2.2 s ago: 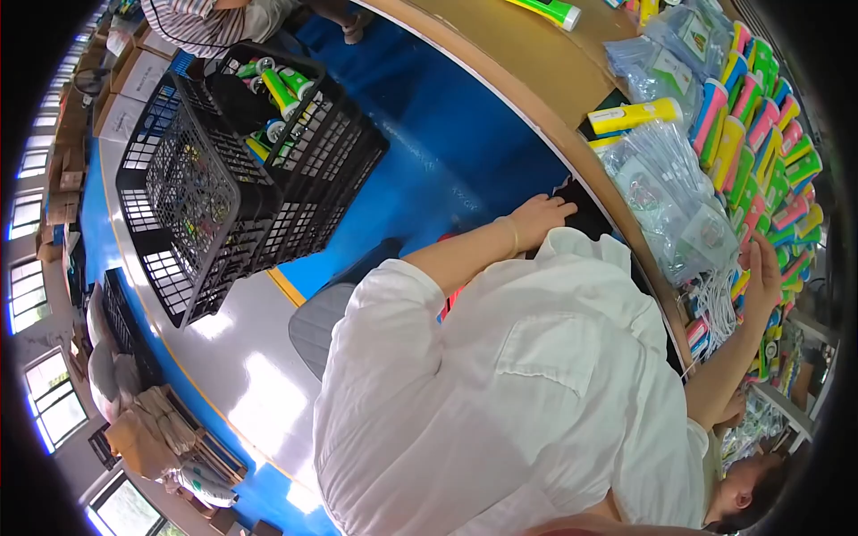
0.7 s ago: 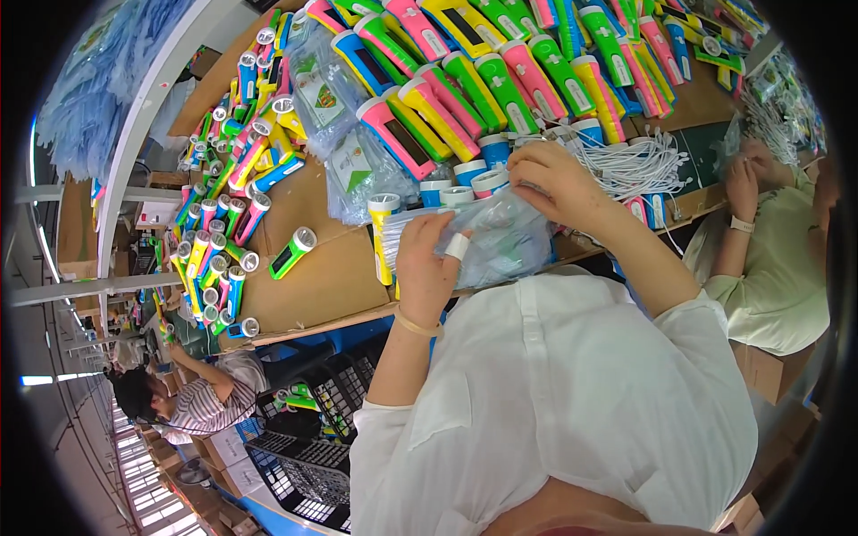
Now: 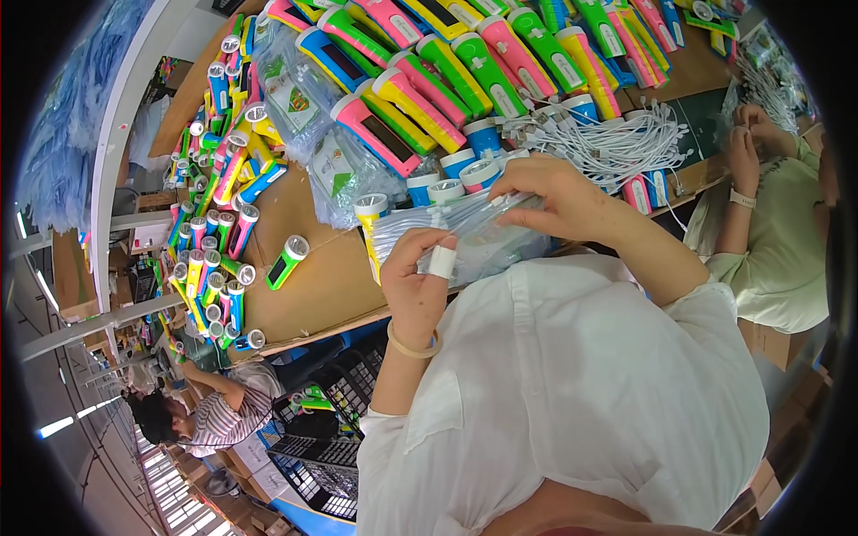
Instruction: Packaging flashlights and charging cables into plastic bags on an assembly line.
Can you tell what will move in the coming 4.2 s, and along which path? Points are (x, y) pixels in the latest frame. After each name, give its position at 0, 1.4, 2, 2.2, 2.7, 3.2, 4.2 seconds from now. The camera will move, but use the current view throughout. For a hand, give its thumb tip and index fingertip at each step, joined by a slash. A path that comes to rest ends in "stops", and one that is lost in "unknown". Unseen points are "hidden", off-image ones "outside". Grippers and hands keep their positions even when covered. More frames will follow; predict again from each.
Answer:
stack of clear zip bags: (456, 239) (462, 216) (459, 206) stops
pink and blue flashlight: hidden hidden outside outside outside (488, 127) (486, 131)
clear zip bag: (489, 241) (495, 224) (518, 226) (543, 214) (540, 215) (495, 226) (512, 237)
left hand: (455, 246)/(447, 235) (458, 225)/(454, 213) (477, 241)/(479, 227) (487, 264)/(492, 255) (496, 254)/(497, 243) (470, 201)/(460, 176) (483, 239)/(477, 226)
right hand: (505, 223)/(500, 200) (527, 188)/(510, 174) (519, 212)/(514, 202) (549, 145)/(540, 132) outside (533, 161)/(505, 161) (521, 225)/(502, 177)

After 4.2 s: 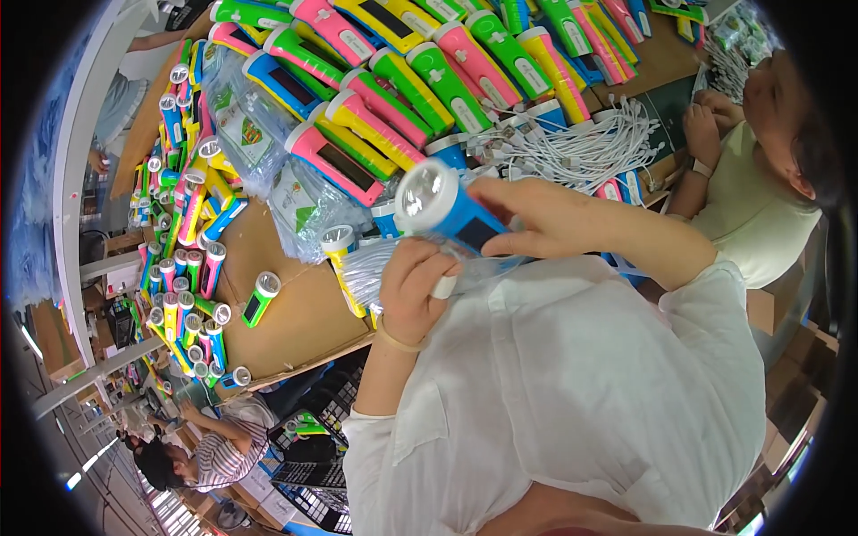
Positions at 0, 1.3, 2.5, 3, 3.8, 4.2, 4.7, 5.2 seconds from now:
stack of clear zip bags: (375, 268) (375, 268) (375, 268) (375, 268) (375, 268) (375, 268) (375, 268) (400, 262)
pink and blue flashlight: (456, 214) (514, 243) (465, 269) (430, 300) (549, 48) outside hidden hidden
clear zip bag: (485, 265) (496, 242) (476, 247) (476, 265) (571, 52) outside hidden hidden
white charging cable: hidden (579, 153) (478, 238) (489, 264) (598, 61) hidden hidden hidden
left hand: (456, 269)/(448, 259) (435, 266)/(424, 259) (422, 265)/(407, 257) (433, 267)/(425, 257) (407, 250)/(401, 242) (414, 280)/(407, 268) (404, 290)/(393, 282) (406, 291)/(397, 282)
right hand: (494, 252)/(469, 202) (592, 136)/(594, 133) (508, 235)/(520, 224) (452, 262)/(457, 249) (609, 61)/(602, 46) outside (525, 26)/outside (430, 281)/(419, 279)

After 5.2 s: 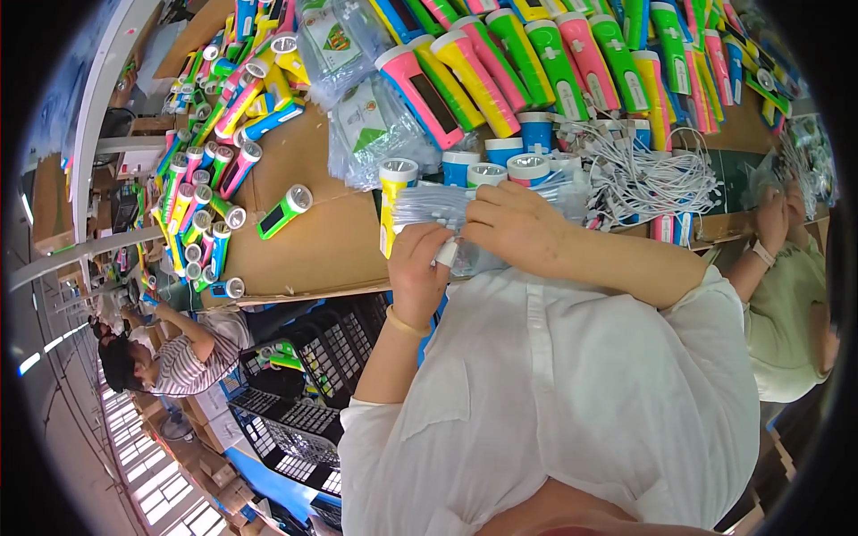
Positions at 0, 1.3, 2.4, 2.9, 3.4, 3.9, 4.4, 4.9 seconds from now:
stack of clear zip bags: (463, 214) (488, 220) (552, 173) (540, 175) (528, 198) stops
yellow and blue flashlight: (394, 205) (394, 205) (394, 205) (394, 205) (394, 205) (394, 205) (399, 187) (618, 221)
clear zip bag: hidden hidden hidden hidden (538, 240) (555, 223) (579, 228) (586, 236)
left hand: (450, 247)/(446, 234) (467, 229)/(447, 205) (522, 217)/(523, 203) (510, 228)/(518, 214) (492, 240)/(491, 229) (496, 243)/(505, 232) (531, 274)/(551, 270) (530, 266)/(549, 262)
right hand: (482, 244)/(473, 238) (515, 222)/(492, 199) (560, 207)/(559, 195) (560, 214)/(558, 204) (537, 234)/(514, 229) (543, 189)/(538, 169) (450, 180)/(420, 160) (634, 249)/(599, 172)

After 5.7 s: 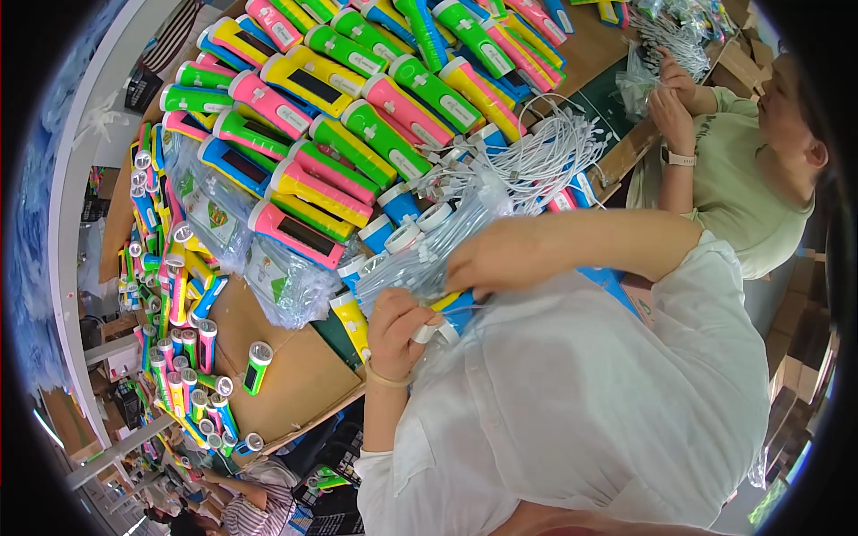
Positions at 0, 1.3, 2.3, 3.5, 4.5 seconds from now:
yellow and blue flashlight: (452, 308) (465, 305) (445, 334) (455, 55) hidden
clear zip bag: (463, 297) (466, 294) (450, 325) (472, 52) hidden
white charging cable: (456, 306) (496, 280) (431, 324) (495, 53) hidden
left hand: (445, 320)/(432, 311) (452, 338)/(449, 334) (420, 338)/(412, 328) (423, 305)/(418, 298) (431, 310)/(426, 301)
right hand: (475, 280)/(460, 271) (510, 266)/(523, 251) (429, 342)/(429, 322) (515, 67)/(508, 54) (451, 316)/(436, 304)

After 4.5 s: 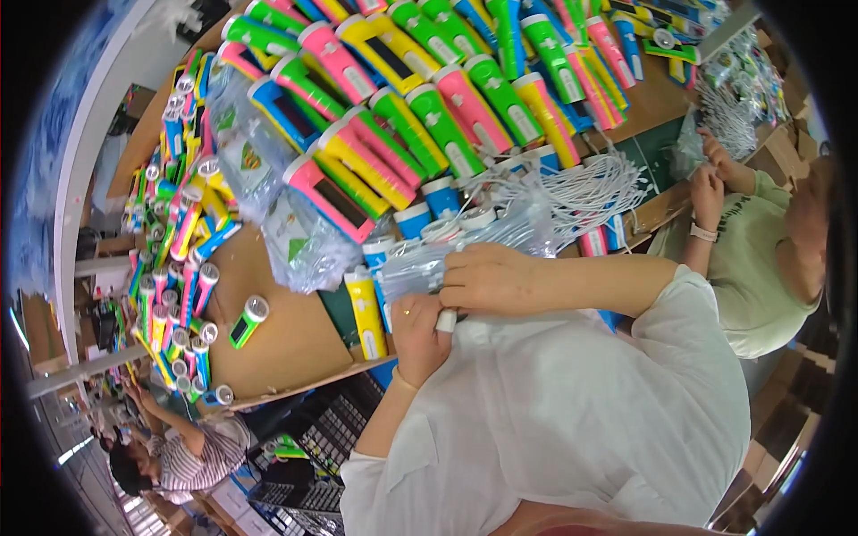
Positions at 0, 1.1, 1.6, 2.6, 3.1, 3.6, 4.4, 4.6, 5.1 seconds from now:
yellow and pink flashlight: (366, 314) (366, 314) (367, 328) (452, 298) (483, 313) (491, 304) (492, 303) (491, 305) (478, 319)
clear zip bag: hidden (457, 302) (492, 298) (485, 312) (486, 305) (491, 295) (490, 295) (492, 297) (477, 314)
white charging cable: hidden hidden hidden hidden hidden (391, 247) (511, 297) (511, 270) (460, 319)
left hand: (444, 310)/(442, 300) (430, 339)/(433, 327) (477, 346)/(491, 334) (461, 336)/(460, 329) (461, 335)/(457, 328) (462, 332)/(453, 327) (458, 335)/(450, 331) (459, 341)/(451, 336) (464, 343)/(455, 338)
right hand: (465, 320)/(453, 305) (492, 289)/(486, 280) (364, 299)/(356, 301) (488, 314)/(461, 287) (468, 286)/(467, 273) (406, 237)/(410, 229) (525, 239)/(555, 257) (525, 214)/(548, 236) (472, 311)/(491, 306)

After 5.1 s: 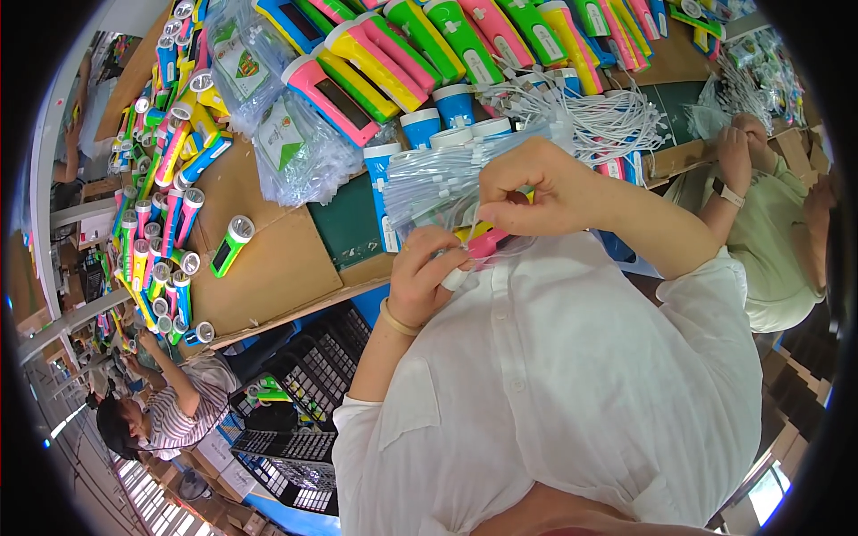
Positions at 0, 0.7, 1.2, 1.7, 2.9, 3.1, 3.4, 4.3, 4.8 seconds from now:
yellow and pink flashlight: (489, 237) (477, 251) (503, 232) (579, 57) hidden hidden hidden hidden hidden
clear zip bag: (489, 230) (479, 242) (489, 232) (587, 49) hidden hidden hidden hidden hidden
clear zip bag: hidden hidden hidden hidden hidden (461, 236) (465, 236) (519, 206) (510, 196)
white charging cable: (476, 225) (483, 242) (495, 215) (623, 55) hidden hidden hidden hidden hidden
left hand: (472, 264)/(463, 255) (442, 253)/(435, 243) (423, 255)/(421, 247) (446, 208)/(443, 192) (428, 234)/(427, 225) (424, 239)/(419, 228) (428, 245)/(425, 231) (467, 262)/(484, 255) (454, 248)/(457, 239)
right hand: (490, 217)/(512, 214) (469, 242)/(473, 231) (535, 207)/(533, 188) (652, 76)/(645, 64) (476, 217)/(475, 208) (474, 221)/(445, 218) (476, 226)/(449, 228) (486, 144)/(468, 120) (523, 52)/outside

